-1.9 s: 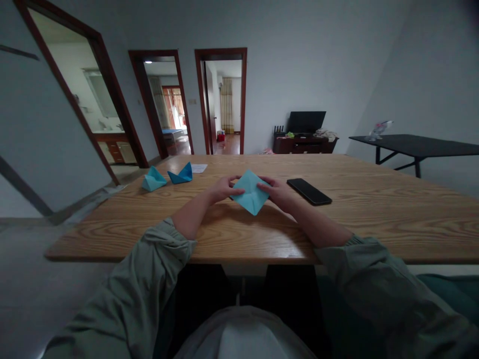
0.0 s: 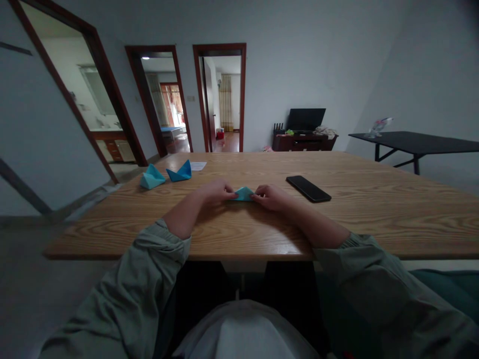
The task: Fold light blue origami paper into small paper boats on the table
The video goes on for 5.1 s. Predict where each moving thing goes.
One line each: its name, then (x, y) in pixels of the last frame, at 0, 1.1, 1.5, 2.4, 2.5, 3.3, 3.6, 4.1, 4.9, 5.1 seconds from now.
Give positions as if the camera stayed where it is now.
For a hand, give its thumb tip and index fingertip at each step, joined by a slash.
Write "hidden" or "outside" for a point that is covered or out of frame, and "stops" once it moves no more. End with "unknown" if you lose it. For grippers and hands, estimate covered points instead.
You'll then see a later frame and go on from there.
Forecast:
light blue origami paper boat: (243, 194) (245, 196) (245, 197) (247, 198) (247, 196) (252, 193) (250, 187) (245, 175) (250, 181) (250, 182)
left hand: (237, 197)/(232, 200) (240, 198)/(242, 195) (247, 202)/(246, 190) (252, 202)/(252, 191) (250, 201)/(251, 191) (249, 196)/(251, 193) (249, 193)/(246, 193) (250, 174)/(251, 178) (252, 179)/(249, 174) (251, 184)/(250, 175)
right hand: (251, 197)/(254, 203) (255, 198)/(252, 194) (253, 198)/(247, 194) (252, 197)/(250, 195) (252, 199)/(251, 196) (256, 200)/(250, 191) (253, 190)/(252, 188) (246, 186)/(249, 174) stops

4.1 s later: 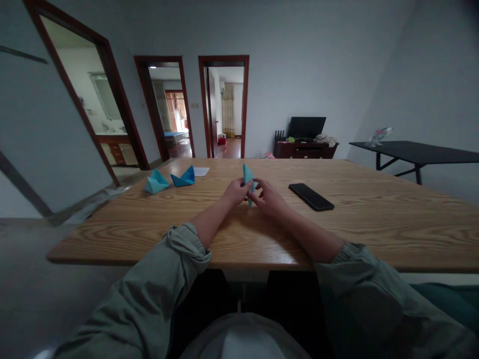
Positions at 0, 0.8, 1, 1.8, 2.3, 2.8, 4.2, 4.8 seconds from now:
light blue origami paper boat: (249, 182) (253, 188) (253, 189) (253, 195) (256, 197) (252, 193) (250, 195) (249, 197)
left hand: (253, 182)/(254, 185) (255, 187)/(252, 181) (254, 191)/(253, 183) (252, 189)/(253, 183) (252, 190)/(256, 184) (256, 195)/(246, 177) (252, 197)/(250, 199) (254, 197)/(251, 198)
right hand: (250, 193)/(253, 182) (252, 194)/(252, 181) (253, 194)/(253, 180) (262, 196)/(251, 184) (263, 197)/(252, 183) (256, 203)/(254, 180) (254, 200)/(254, 204) (254, 193)/(253, 197)

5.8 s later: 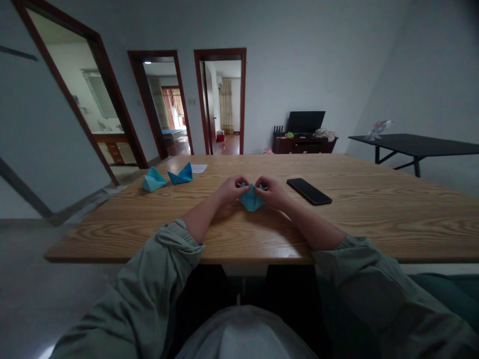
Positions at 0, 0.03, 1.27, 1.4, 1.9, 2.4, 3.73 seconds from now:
light blue origami paper boat: (251, 197) (251, 197) (250, 201) (250, 201) (249, 197) (249, 197) (237, 185)
left hand: (250, 189)/(249, 187) (249, 189)/(248, 187) (237, 197)/(245, 198) (236, 197)/(244, 198) (231, 193)/(240, 192) unknown
right hand: (256, 190)/(256, 189) (256, 190)/(256, 190) (258, 197)/(258, 197) (259, 196)/(259, 197) (265, 194)/(259, 193) (267, 198)/(259, 199) (268, 179)/(264, 178)

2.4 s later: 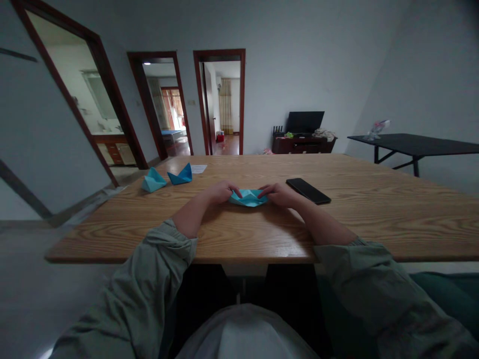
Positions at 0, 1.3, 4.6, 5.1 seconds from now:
light blue origami paper boat: (249, 197) (236, 185) (204, 173) (204, 173)
right hand: (267, 198)/(258, 199) (267, 179)/(264, 178) (259, 196)/(260, 199) (260, 197)/(260, 199)

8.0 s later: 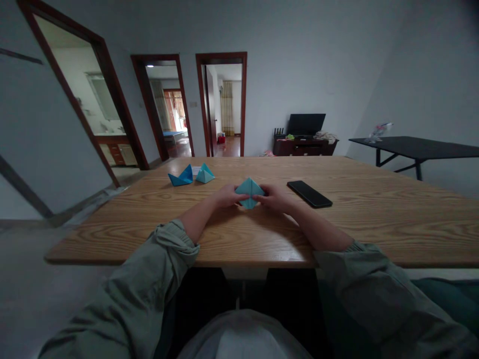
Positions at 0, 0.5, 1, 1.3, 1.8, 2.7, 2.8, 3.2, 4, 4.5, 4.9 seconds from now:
light blue origami paper boat: (249, 191) (244, 190) (249, 180) (256, 181) (259, 177) (251, 182) (251, 183) (252, 183) (247, 190) (249, 195) (249, 195)
left hand: (251, 198)/(249, 199) (249, 187)/(247, 187) (259, 187)/(255, 185) (258, 188)/(257, 177) (253, 189)/(254, 182) (243, 186)/(246, 174) (243, 185)/(245, 176) (241, 186)/(249, 176) (248, 193)/(249, 185) (246, 198)/(250, 195) (246, 199)/(249, 196)
right hand: (253, 197)/(252, 193) (248, 207)/(246, 181) (253, 193)/(251, 178) (257, 191)/(252, 187) (259, 183)/(263, 172) (256, 189)/(256, 186) (256, 190)/(256, 185) (263, 188)/(259, 175) (256, 194)/(257, 189) (259, 197)/(257, 194) (257, 198)/(258, 197)

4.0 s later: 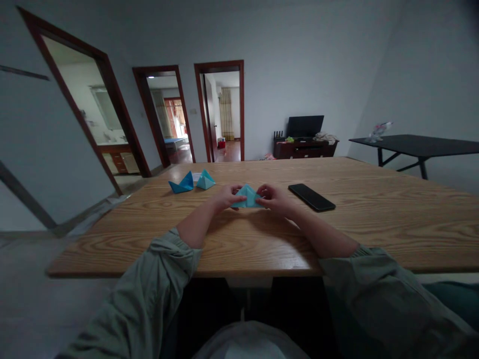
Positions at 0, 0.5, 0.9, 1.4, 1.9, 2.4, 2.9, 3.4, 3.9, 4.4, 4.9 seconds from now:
light blue origami paper boat: (247, 196) (249, 202) (250, 202) (249, 202) (249, 201) (249, 202) (249, 202) (248, 202) (248, 207) (250, 191) (252, 184)
left hand: (248, 199)/(249, 191) (247, 204)/(250, 201) (246, 205)/(249, 203) (246, 206)/(249, 204) (246, 207)/(249, 205) (246, 207)/(251, 188) (248, 207)/(250, 205) unknown
right hand: (256, 200)/(257, 195) (259, 203)/(258, 199) (257, 204)/(258, 203) (257, 204)/(258, 204) (257, 205)/(258, 205) (257, 205)/(258, 206) (257, 205)/(258, 206) (255, 205)/(258, 207) (258, 210)/(258, 208) (258, 194)/(261, 194) (260, 187)/(263, 187)

